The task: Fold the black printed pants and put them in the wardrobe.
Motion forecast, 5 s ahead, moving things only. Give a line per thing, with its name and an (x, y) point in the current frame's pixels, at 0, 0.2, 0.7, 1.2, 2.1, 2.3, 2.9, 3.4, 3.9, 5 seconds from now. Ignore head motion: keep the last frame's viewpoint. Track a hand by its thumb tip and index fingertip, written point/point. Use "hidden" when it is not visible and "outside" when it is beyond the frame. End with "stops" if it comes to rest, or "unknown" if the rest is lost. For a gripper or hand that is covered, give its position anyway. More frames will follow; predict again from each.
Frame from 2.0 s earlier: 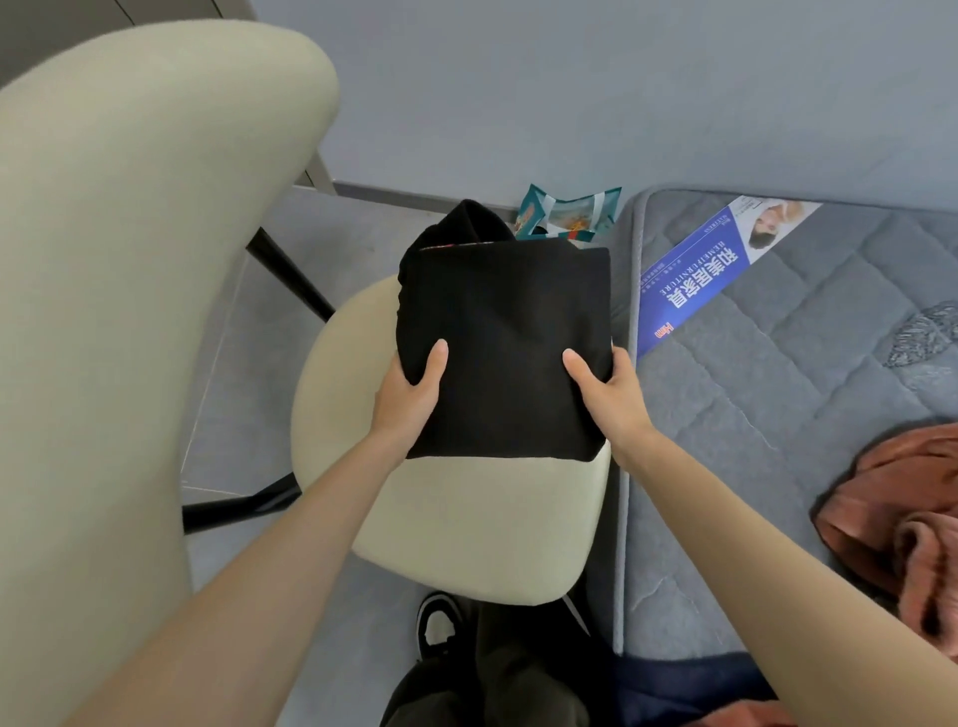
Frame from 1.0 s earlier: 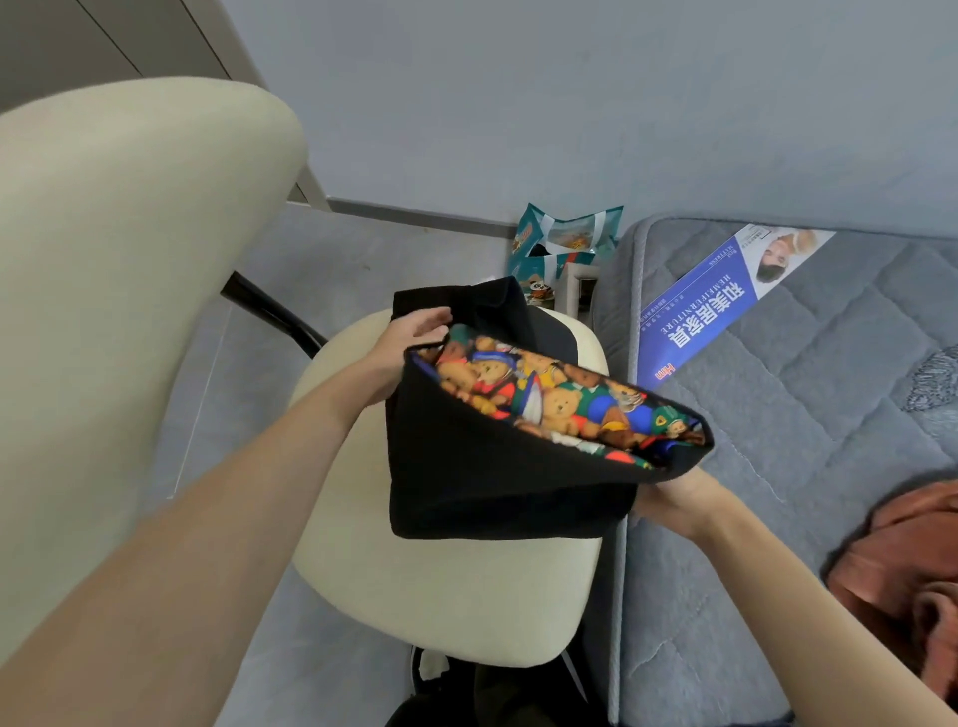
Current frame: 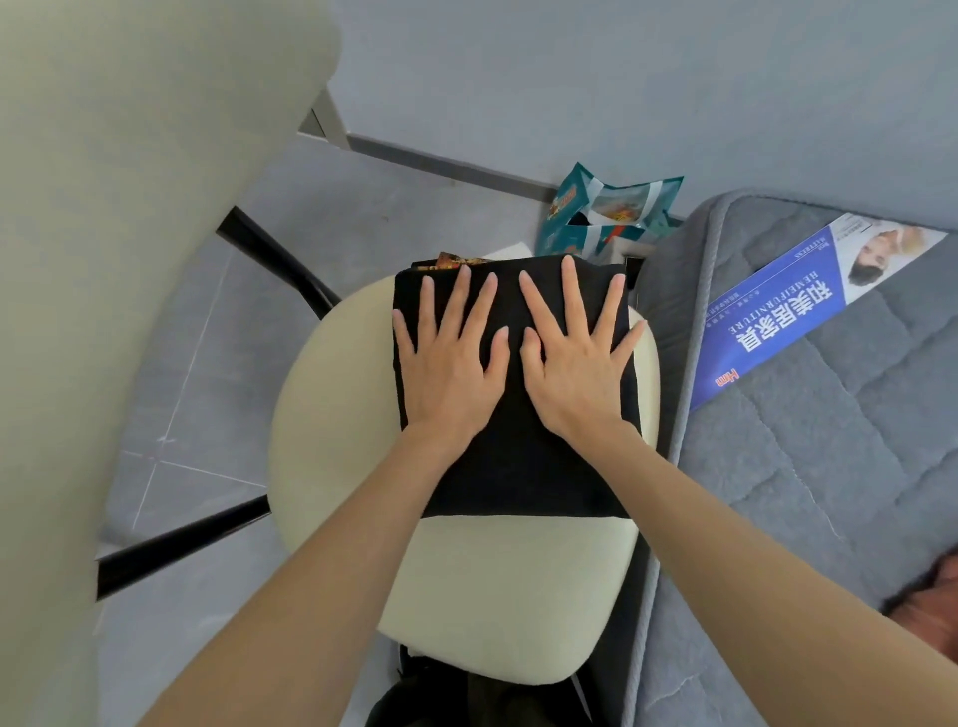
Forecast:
black printed pants: (515, 390) (513, 391) (517, 390) (503, 484) hidden hidden hidden hidden hidden hidden
left hand: (496, 330)/(482, 276) (499, 332)/(481, 280) (482, 363)/(430, 313) (446, 483)/(374, 416) unknown
right hand: (530, 328)/(531, 272) (525, 326)/(534, 275) (554, 360)/(602, 303) (549, 476)/(622, 386) unknown

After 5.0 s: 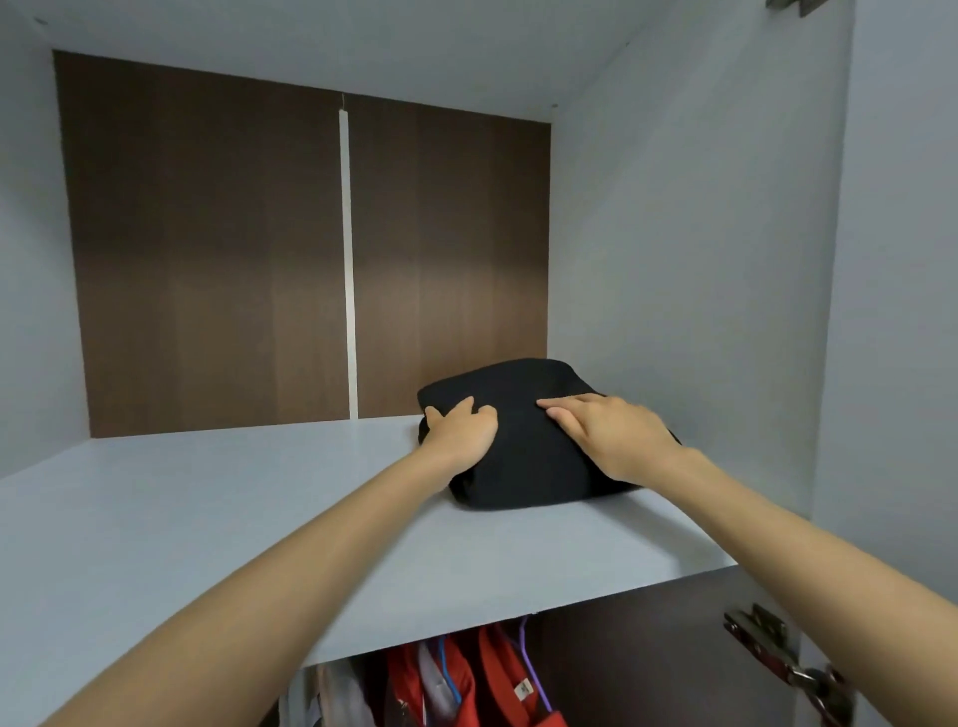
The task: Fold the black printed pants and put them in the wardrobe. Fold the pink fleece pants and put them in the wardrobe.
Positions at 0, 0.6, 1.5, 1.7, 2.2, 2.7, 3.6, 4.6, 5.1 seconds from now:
black printed pants: (527, 435) (546, 421) (574, 415) stops
left hand: (479, 409)/(468, 392) (507, 398)/(490, 381) outside unknown
right hand: (560, 401)/(541, 392) (586, 398)/(573, 387) outside unknown

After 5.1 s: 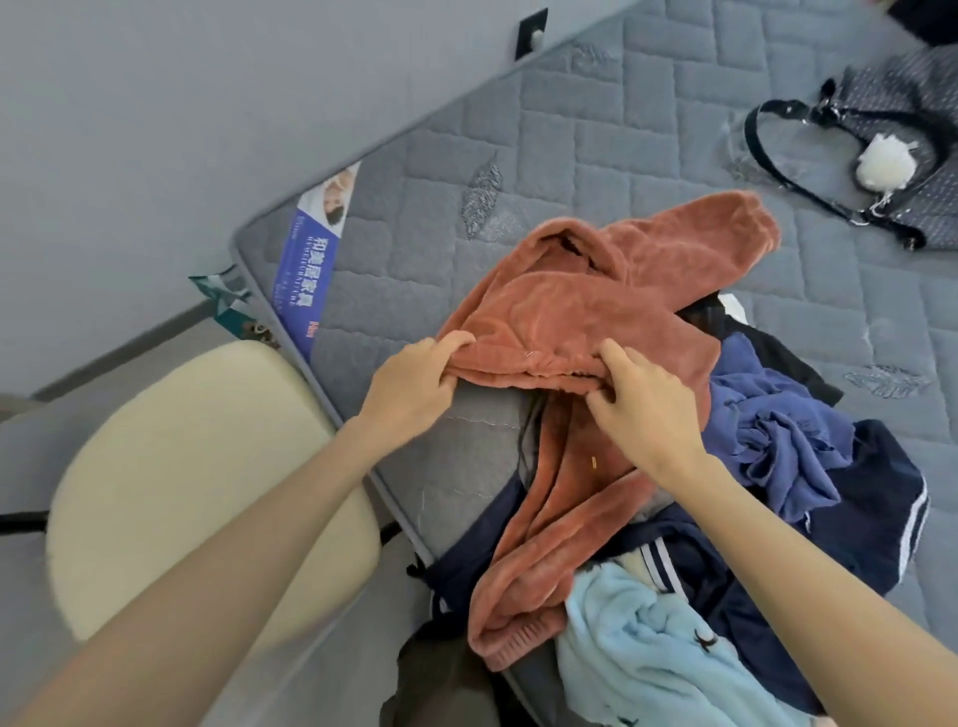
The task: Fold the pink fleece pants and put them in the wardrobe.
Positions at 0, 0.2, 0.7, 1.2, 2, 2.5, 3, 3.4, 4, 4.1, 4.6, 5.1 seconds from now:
pink fleece pants: (584, 333) (542, 468) hidden hidden hidden hidden hidden hidden hidden hidden hidden outside
left hand: (446, 369)/(467, 335) (332, 410)/(360, 387) unknown
right hand: (593, 383)/(601, 368) (524, 407)/(536, 383) unknown

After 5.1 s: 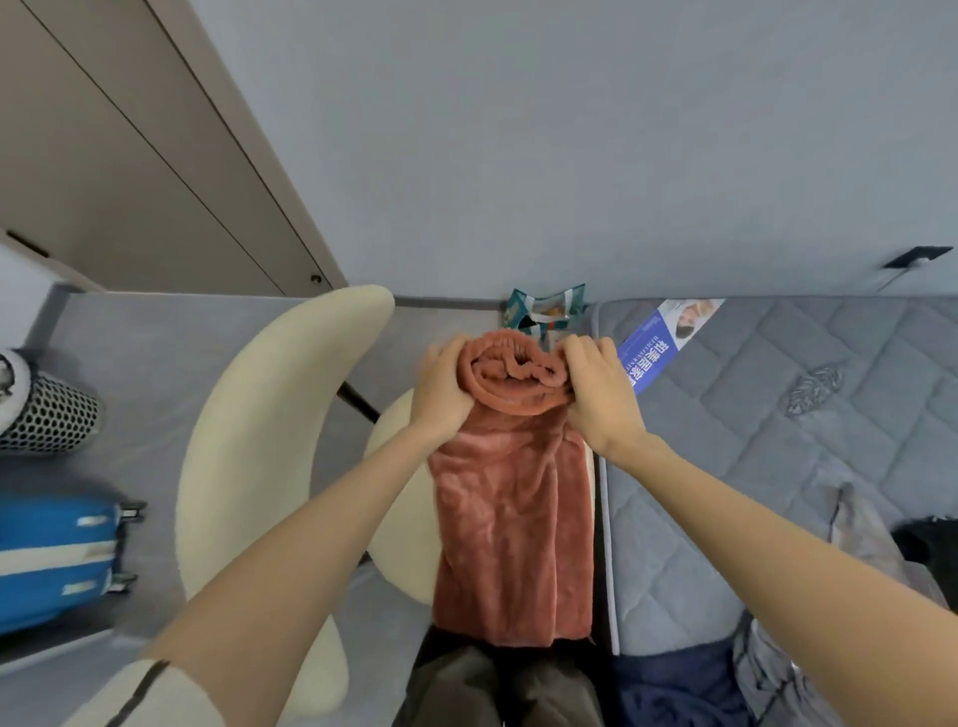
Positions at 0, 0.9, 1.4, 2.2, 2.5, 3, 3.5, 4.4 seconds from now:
pink fleece pants: (513, 502) (515, 494) (514, 489) (502, 441) (495, 453) (494, 494) (495, 505) (495, 512)
left hand: (485, 379)/(480, 354) (505, 442)/(496, 410) (496, 418)/(493, 381) (460, 339)/(469, 305) (451, 352)/(468, 325) (438, 514)/(463, 463) (476, 451)/(477, 419) (463, 460)/(466, 403)
right hand: (588, 393)/(565, 364) (527, 456)/(526, 418) (538, 421)/(536, 389) (551, 336)/(536, 315) (558, 355)/(542, 331) (557, 507)/(525, 483) (504, 453)/(503, 417) (509, 469)/(506, 409)

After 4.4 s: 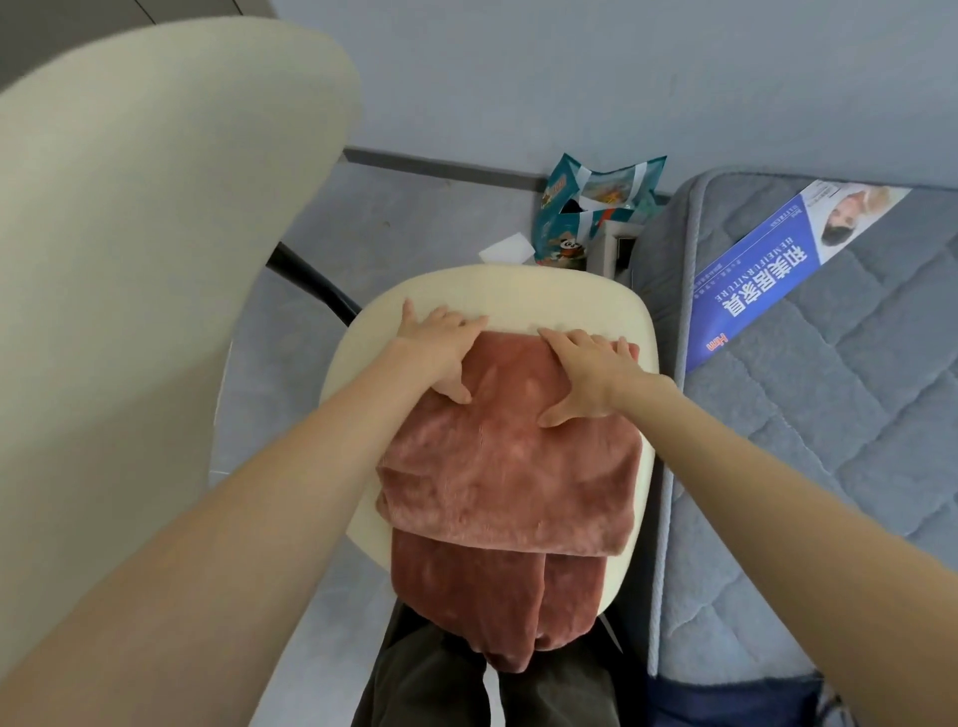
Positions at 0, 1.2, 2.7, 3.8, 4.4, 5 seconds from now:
pink fleece pants: (509, 480) (540, 446) (534, 477) (519, 492) outside hidden
left hand: (469, 399)/(482, 310) (529, 512)/(492, 425) (461, 367)/(456, 390) (488, 426)/(423, 381) outside/(308, 602) unknown
right hand: (537, 421)/(542, 326) (584, 524)/(593, 427) (624, 398)/(636, 402) (551, 448)/(627, 388) outside/(951, 696) unknown

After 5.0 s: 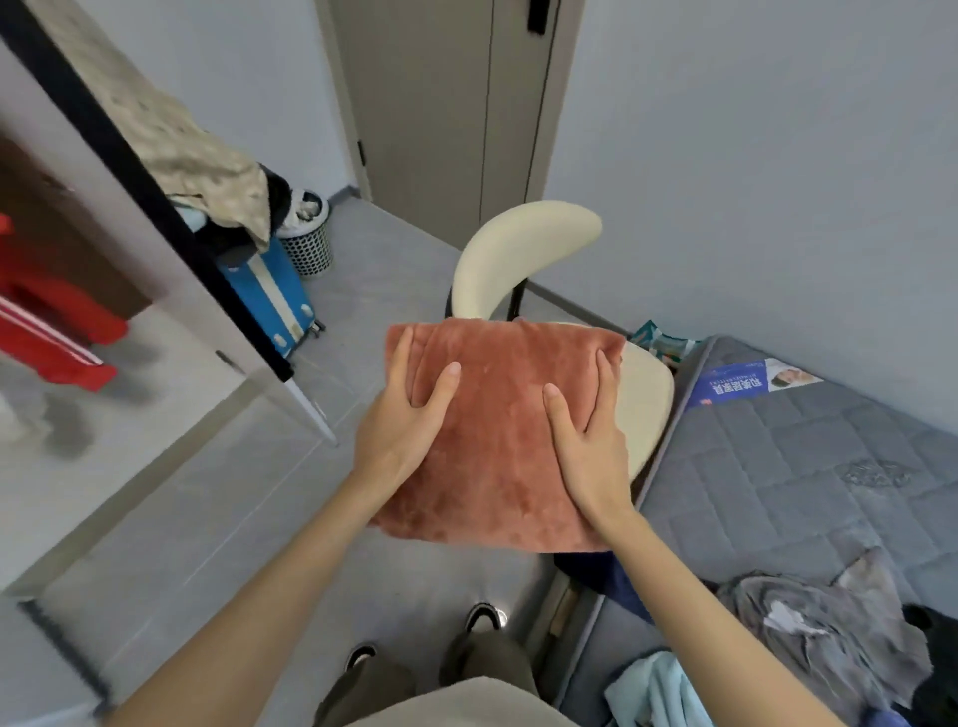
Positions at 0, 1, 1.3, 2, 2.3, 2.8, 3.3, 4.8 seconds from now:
pink fleece pants: (500, 435) hidden hidden hidden hidden outside outside hidden

